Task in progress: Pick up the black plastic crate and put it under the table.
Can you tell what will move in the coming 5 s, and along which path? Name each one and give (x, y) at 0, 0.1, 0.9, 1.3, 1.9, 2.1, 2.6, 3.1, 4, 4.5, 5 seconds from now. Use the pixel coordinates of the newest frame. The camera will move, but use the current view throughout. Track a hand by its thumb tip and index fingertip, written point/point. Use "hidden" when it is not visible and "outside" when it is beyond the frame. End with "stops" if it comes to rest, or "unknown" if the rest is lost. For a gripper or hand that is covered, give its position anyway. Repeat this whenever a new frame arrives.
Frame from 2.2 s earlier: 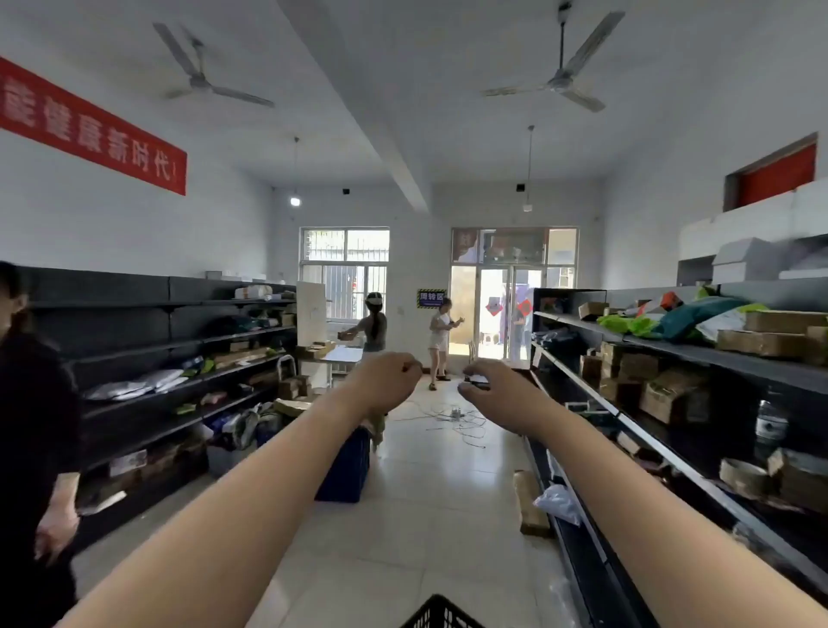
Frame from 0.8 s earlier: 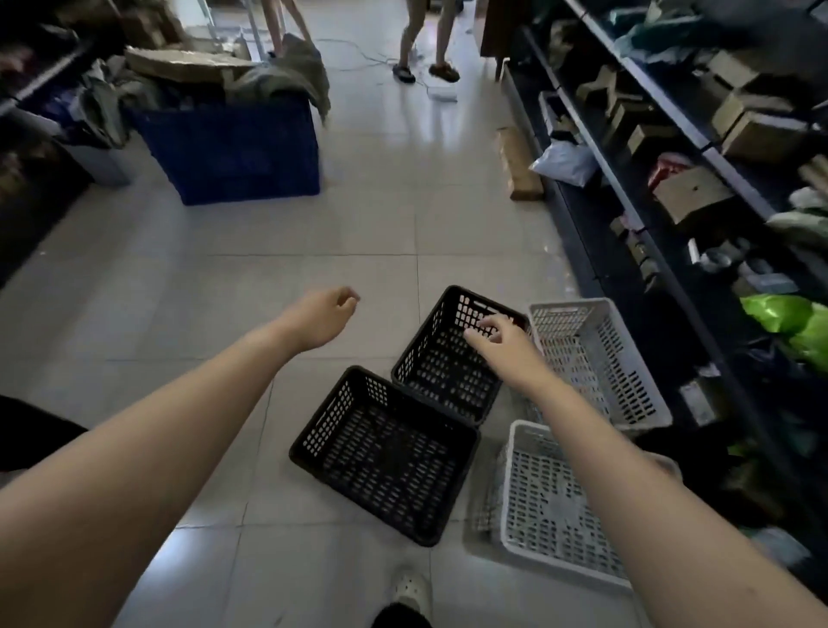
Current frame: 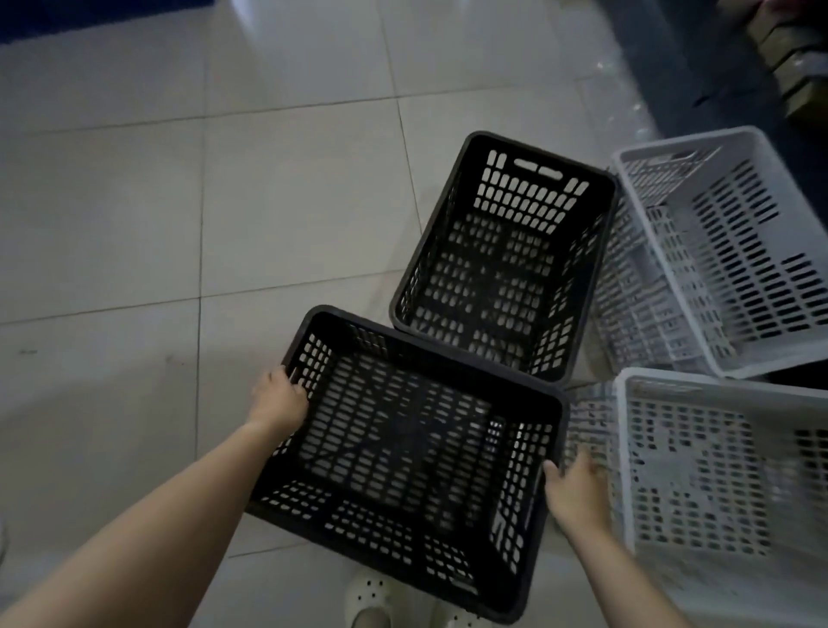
black plastic crate: (408, 453) (408, 453) (383, 519) hidden hidden hidden hidden hidden hidden outside outside
left hand: (293, 387)/(279, 374) (287, 398)/(273, 381) (101, 402)/(77, 453) unknown
right hand: (546, 461)/(577, 454) (539, 471)/(561, 478) (718, 504)/(754, 543) unknown

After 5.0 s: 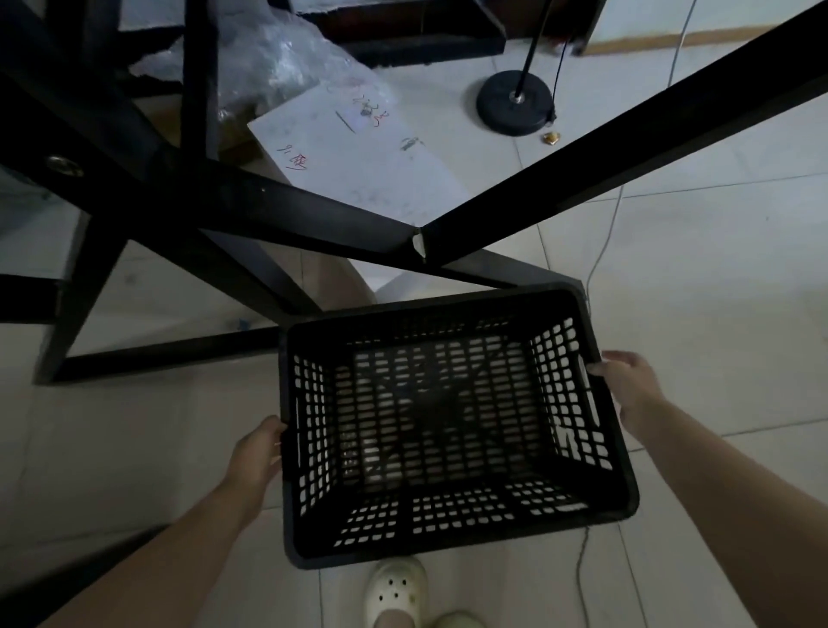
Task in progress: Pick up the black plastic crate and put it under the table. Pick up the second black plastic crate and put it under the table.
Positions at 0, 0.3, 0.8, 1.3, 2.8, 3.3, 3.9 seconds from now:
black plastic crate: (450, 425) (454, 419) (470, 603) hidden hidden hidden hidden
left hand: (283, 426)/(298, 431) (301, 422)/(312, 439) (174, 187)/(229, 202) unknown
right hand: (591, 371)/(597, 359) (571, 361)/(584, 357) (109, 192)/(203, 135) unknown

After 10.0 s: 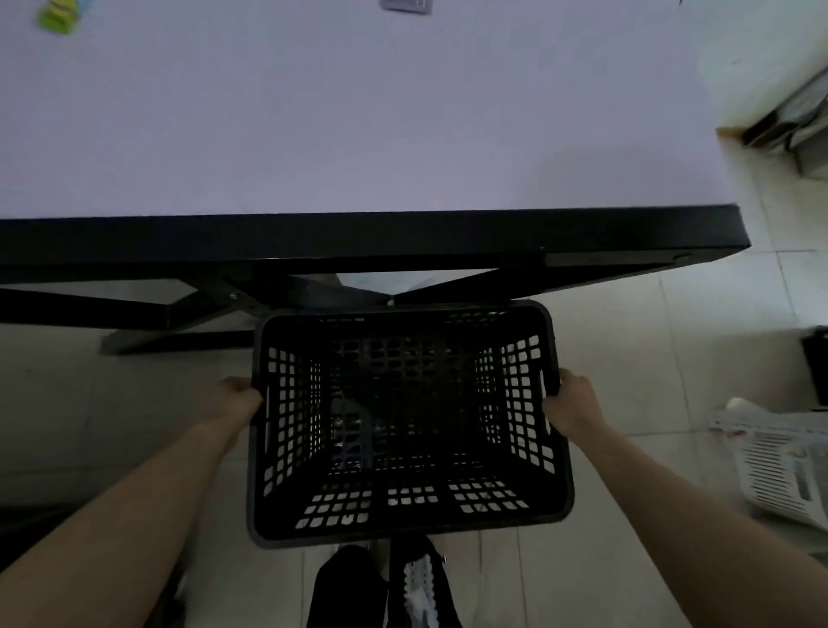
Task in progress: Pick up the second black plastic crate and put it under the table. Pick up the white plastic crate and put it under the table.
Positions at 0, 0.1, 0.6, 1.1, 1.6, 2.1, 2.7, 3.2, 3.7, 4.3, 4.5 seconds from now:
black plastic crate: (410, 422) (412, 422) (345, 357) stops
left hand: (264, 397)/(264, 393) (266, 404)/(267, 392) (247, 360)/(249, 324) unknown
right hand: (549, 399)/(549, 384) (548, 398)/(549, 387) (443, 350)/(441, 304) unknown

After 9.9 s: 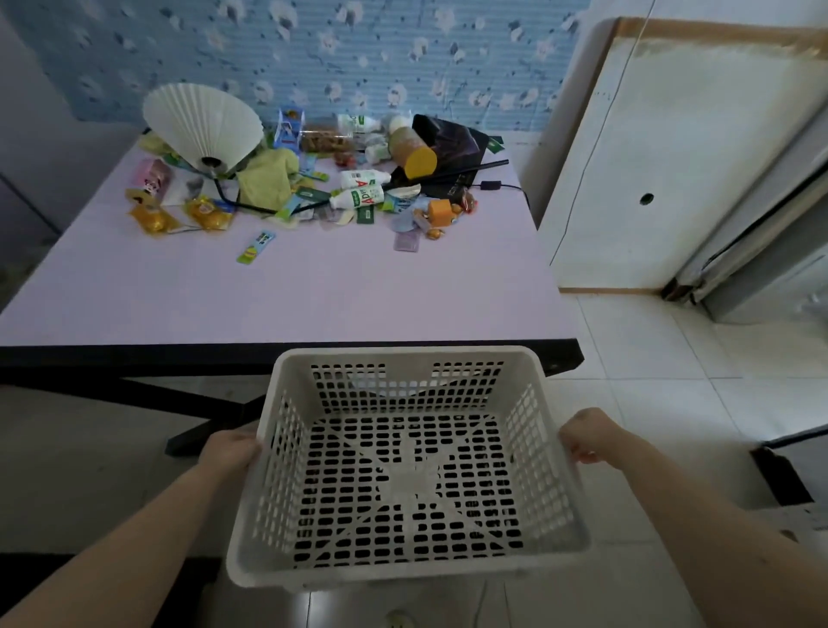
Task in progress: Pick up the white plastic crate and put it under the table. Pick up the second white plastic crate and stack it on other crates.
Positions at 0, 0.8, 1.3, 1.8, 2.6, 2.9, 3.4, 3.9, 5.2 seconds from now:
white plastic crate: (408, 466) (411, 462) (387, 471) (387, 471) hidden hidden hidden hidden hidden
left hand: (256, 452)/(264, 453) (257, 463)/(269, 455) (260, 412)/(265, 413) outside unknown
right hand: (571, 442)/(572, 437) (566, 443)/(563, 441) (459, 390)/(458, 369) outside unknown

